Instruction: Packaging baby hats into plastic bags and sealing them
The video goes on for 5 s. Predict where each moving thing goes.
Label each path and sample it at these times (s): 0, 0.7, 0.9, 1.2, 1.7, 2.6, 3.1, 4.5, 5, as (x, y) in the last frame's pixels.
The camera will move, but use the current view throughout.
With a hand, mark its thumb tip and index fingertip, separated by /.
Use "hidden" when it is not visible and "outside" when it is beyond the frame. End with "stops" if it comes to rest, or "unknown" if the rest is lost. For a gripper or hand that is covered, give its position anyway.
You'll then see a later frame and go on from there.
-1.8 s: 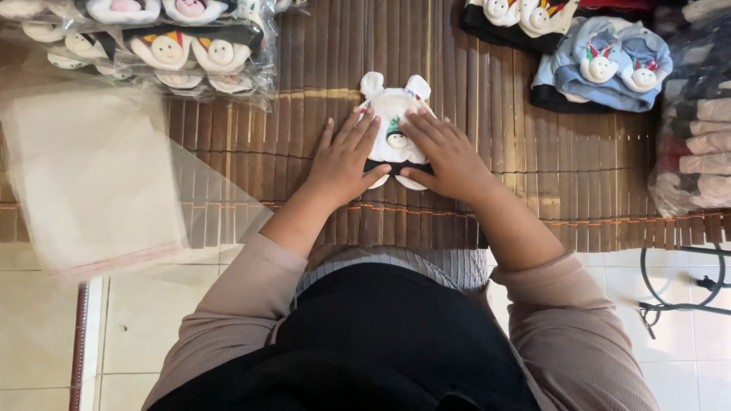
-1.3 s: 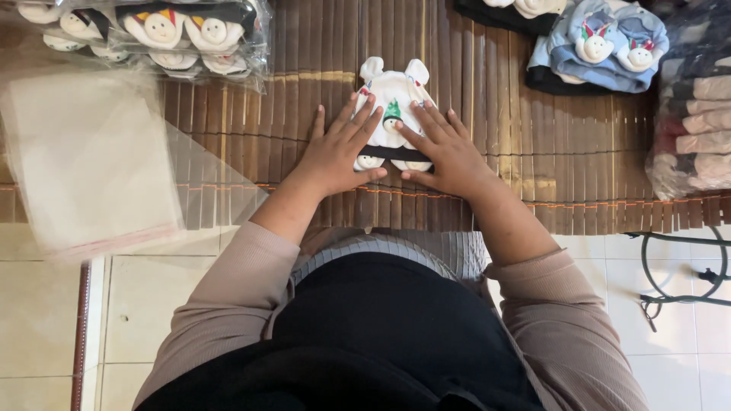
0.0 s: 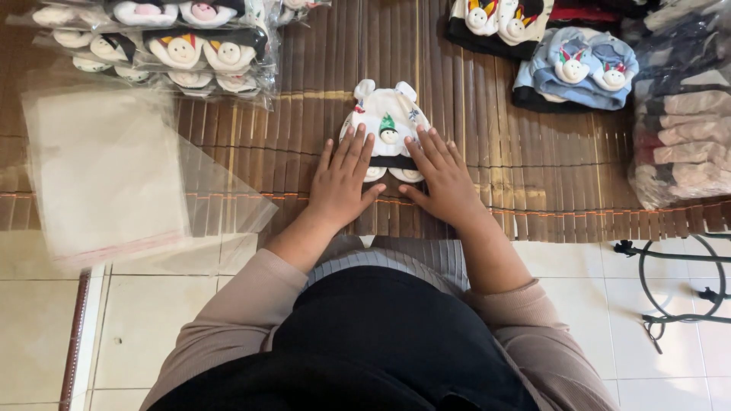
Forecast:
white patterned baby hat and booties set: (387, 132) (383, 133) (383, 133) (382, 132) (399, 128) (378, 121) (418, 136) (488, 157) (486, 154)
clear plastic bag: (210, 194) (210, 194) (210, 194) (210, 194) (210, 194) (210, 194) (210, 194) (368, 151) (366, 132)
left hand: (385, 187)/(373, 135) (308, 167)/(293, 134) (297, 170)/(292, 156) (342, 156)/(329, 154) (378, 141)/(359, 133) (365, 169)/(373, 145) (241, 259)/(230, 237) (375, 223)/(387, 212) (357, 189)/(356, 190)
right hand: (400, 189)/(405, 139) (426, 162)/(433, 133) (426, 148)/(435, 136) (414, 150)/(435, 140) (424, 139)/(441, 125) (386, 154)/(392, 126) (427, 156)/(442, 129) (498, 174)/(516, 155) (500, 171)/(516, 152)

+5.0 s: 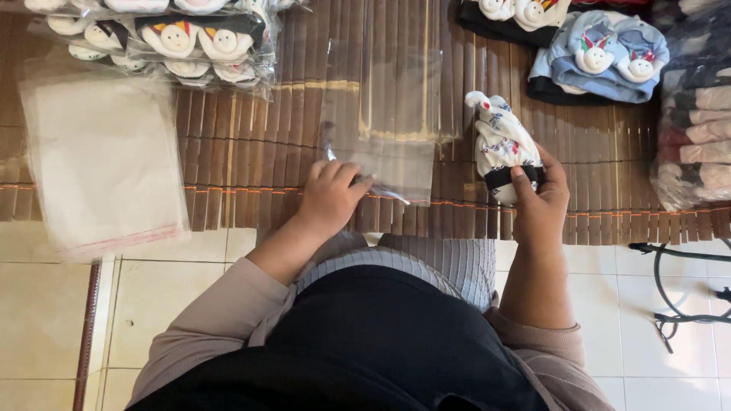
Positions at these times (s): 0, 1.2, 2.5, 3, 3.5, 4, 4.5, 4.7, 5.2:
white patterned baby hat and booties set: (505, 148) (473, 141) (413, 163) (422, 161) (413, 133) (403, 138) (408, 123) stops
clear plastic bag: (380, 123) (381, 91) (396, 82) (398, 79) (374, 81) (375, 91) (387, 91) stops
left hand: (370, 182)/(369, 183) (379, 143)/(377, 146) (383, 144)/(381, 128) (389, 145)/(400, 126) (400, 156)/(407, 150) (401, 135)/(406, 118) (418, 163)/(430, 139) (411, 159)/(417, 135) (419, 164)/(431, 141)
right hand: (519, 167)/(536, 147) (481, 177)/(508, 147) (431, 196)/(440, 164) (441, 188)/(449, 157) (415, 172)/(446, 160) (402, 173)/(426, 163) (398, 166)/(430, 142) (410, 179)/(427, 151) (406, 189)/(407, 167)

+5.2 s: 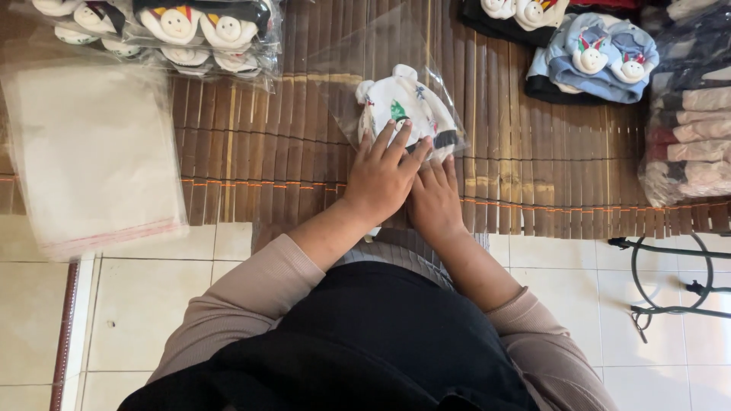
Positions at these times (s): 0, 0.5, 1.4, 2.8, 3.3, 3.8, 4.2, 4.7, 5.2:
white patterned baby hat and booties set: (404, 116) (394, 97) (378, 77) (381, 84) (397, 105) (393, 103) (389, 103) (389, 103) (393, 108)
clear plastic bag: (386, 87) (381, 88) (375, 89) (380, 102) (394, 125) (390, 114) (386, 117) (386, 115) (391, 123)
left hand: (419, 159)/(432, 136) (418, 163)/(431, 141) (416, 163)/(428, 138) (345, 163)/(357, 144) (333, 198)/(349, 150) (326, 162)/(341, 130) (323, 162)/(337, 139) (317, 142)/(307, 122) (337, 134)/(330, 118)
right hand: (403, 184)/(405, 162) (397, 166)/(396, 129) (377, 135)/(374, 101) (441, 160)/(450, 145) (453, 178)/(459, 163) (433, 154)/(444, 141) (426, 158)/(438, 140) (432, 160)/(439, 142) (440, 151)/(444, 147)

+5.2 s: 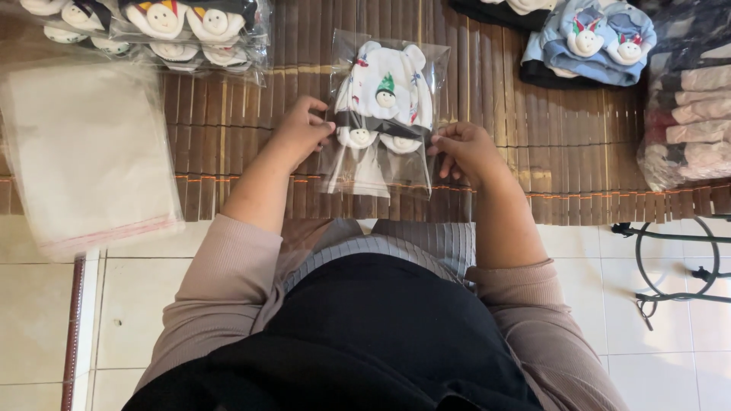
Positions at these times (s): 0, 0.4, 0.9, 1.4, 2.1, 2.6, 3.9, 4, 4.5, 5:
left hand: (330, 127)/(323, 111) (333, 131)/(328, 112) (342, 140)/(325, 112) (347, 156)/(328, 106) (352, 146)/(334, 129) (349, 131)/(342, 127) (329, 129)/(329, 127) (328, 131)/(328, 128) (335, 130)/(332, 130) (338, 137)/(333, 120)

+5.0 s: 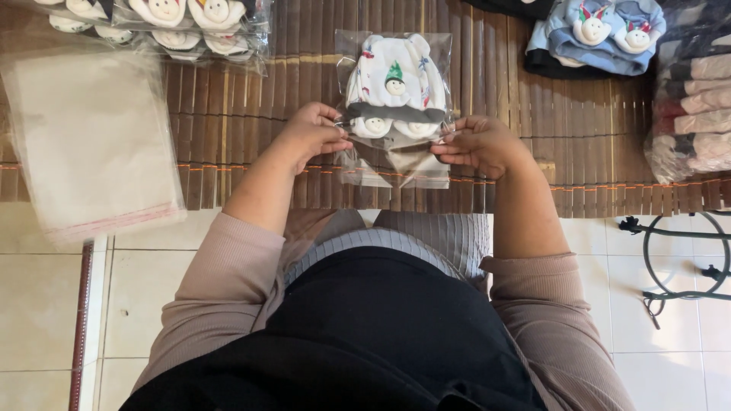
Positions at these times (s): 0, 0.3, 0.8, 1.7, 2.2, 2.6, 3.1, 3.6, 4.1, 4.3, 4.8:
white patterned baby hat and booties set: (396, 87) (397, 79) (400, 66) (402, 79) (399, 81) (400, 85) (406, 91) (410, 93) (410, 92) (409, 92) (403, 98)
clear plastic bag: (394, 107) (397, 82) (400, 70) (400, 78) (396, 80) (397, 82) (407, 90) (413, 91) (413, 91) (411, 90) (405, 96)
left hand: (340, 133)/(336, 116) (343, 122)/(325, 75) (338, 100)/(340, 67) (341, 121)/(337, 110) (338, 125)/(343, 102) (337, 137)/(342, 98) (339, 140)/(342, 103) (346, 133)/(355, 106) (347, 117)/(340, 104) (344, 122)/(337, 99) (338, 109)/(339, 84)
right hand: (450, 138)/(446, 130) (457, 122)/(457, 105) (462, 103)/(486, 69) (463, 119)/(478, 100) (472, 108)/(479, 99) (461, 114)/(461, 115) (463, 131)/(468, 132) (465, 116)/(475, 115) (448, 100)/(456, 79) (433, 95)/(441, 61) (418, 100)/(420, 60)

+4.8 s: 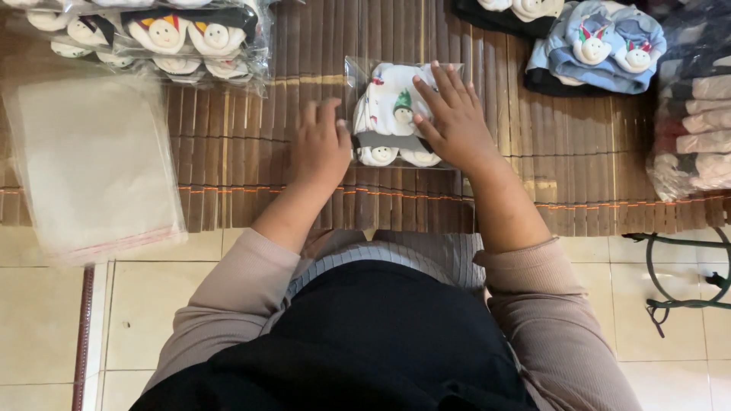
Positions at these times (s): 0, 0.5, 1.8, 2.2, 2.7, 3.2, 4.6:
left hand: (338, 126)/(339, 102) (421, 139)/(398, 68) (419, 146)/(395, 79) stops
right hand: (416, 117)/(418, 79) (397, 131)/(409, 78) (398, 132)/(401, 83) stops

